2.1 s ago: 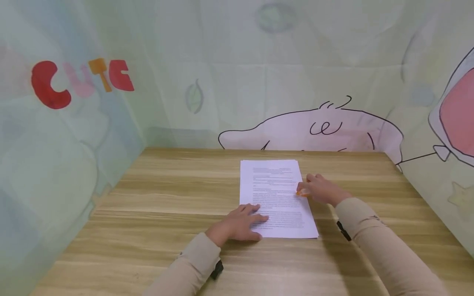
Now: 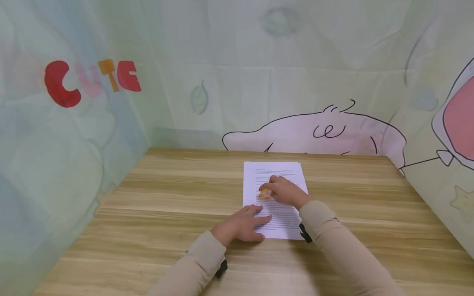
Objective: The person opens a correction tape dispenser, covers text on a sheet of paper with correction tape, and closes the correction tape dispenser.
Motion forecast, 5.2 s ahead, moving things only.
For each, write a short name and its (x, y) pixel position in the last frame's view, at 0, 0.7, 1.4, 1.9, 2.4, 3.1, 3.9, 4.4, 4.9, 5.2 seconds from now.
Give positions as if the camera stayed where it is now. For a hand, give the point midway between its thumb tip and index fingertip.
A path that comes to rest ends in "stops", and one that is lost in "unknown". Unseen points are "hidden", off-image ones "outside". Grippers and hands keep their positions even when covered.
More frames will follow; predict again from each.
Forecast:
orange correction tape dispenser: (264, 195) (261, 196) (261, 197) (265, 197) (269, 197) (277, 196) (295, 190) (298, 195) stops
right hand: (257, 191) (253, 193) (254, 195) (257, 195) (262, 195) (270, 195) (287, 187) (290, 192) (286, 194) (286, 194)

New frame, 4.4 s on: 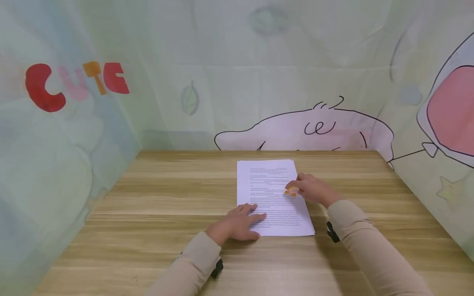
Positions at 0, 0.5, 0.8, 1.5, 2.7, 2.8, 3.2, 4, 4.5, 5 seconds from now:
orange correction tape dispenser: (291, 192) (288, 193) (289, 194) (287, 195) (288, 195) (288, 195) (294, 196) (302, 192) (299, 194) (286, 195)

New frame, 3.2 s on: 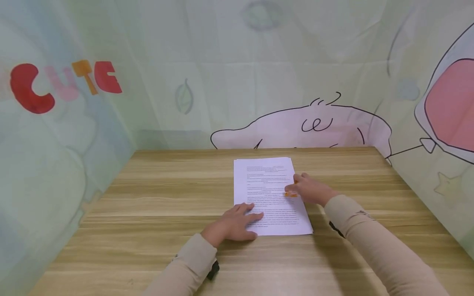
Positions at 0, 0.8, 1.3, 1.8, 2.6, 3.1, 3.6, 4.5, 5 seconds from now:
orange correction tape dispenser: (291, 194) (300, 190) (296, 192) (284, 193) (255, 193) (252, 195) (251, 196) (260, 197) (269, 196)
stack of printed white paper: (269, 194) (269, 194) (269, 198) (257, 202) stops
right hand: (283, 191) (290, 187) (288, 189) (275, 191) (246, 191) (244, 192) (244, 193) (253, 193) (262, 193)

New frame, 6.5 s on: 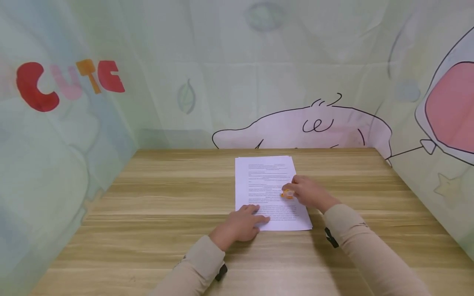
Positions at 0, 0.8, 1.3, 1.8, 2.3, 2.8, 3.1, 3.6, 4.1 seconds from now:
orange correction tape dispenser: (288, 194) (286, 196) (297, 196) (302, 192) (294, 193) (279, 196) (268, 197) stops
right hand: (279, 191) (278, 192) (288, 194) (293, 189) (287, 190) (271, 192) (261, 193) stops

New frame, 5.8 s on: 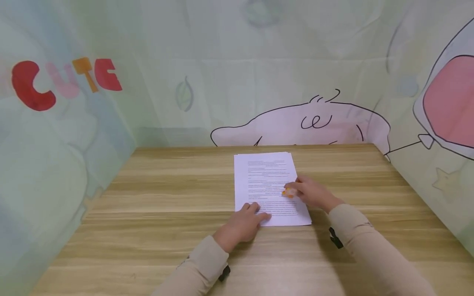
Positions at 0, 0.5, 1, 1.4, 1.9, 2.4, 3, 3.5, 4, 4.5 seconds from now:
orange correction tape dispenser: (289, 192) (292, 190) (282, 194) (261, 196) (254, 198) (253, 199) (255, 200) (258, 200) (264, 200) (272, 199)
stack of printed white paper: (269, 187) (269, 186) (269, 188) (261, 181) stops
right hand: (281, 188) (285, 186) (275, 191) (254, 193) (246, 195) (246, 195) (248, 196) (251, 195) (255, 195) (262, 195)

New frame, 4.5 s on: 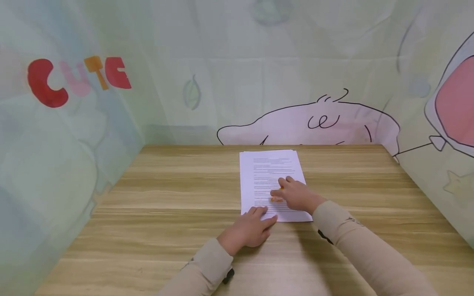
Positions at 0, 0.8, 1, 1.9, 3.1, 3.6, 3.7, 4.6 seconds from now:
orange correction tape dispenser: (277, 198) (290, 195) (297, 192) (297, 196) (287, 201) (293, 202) (295, 201) (309, 201)
right hand: (268, 194) (283, 191) (290, 188) (290, 193) (279, 195) (286, 195) (287, 196) (298, 198)

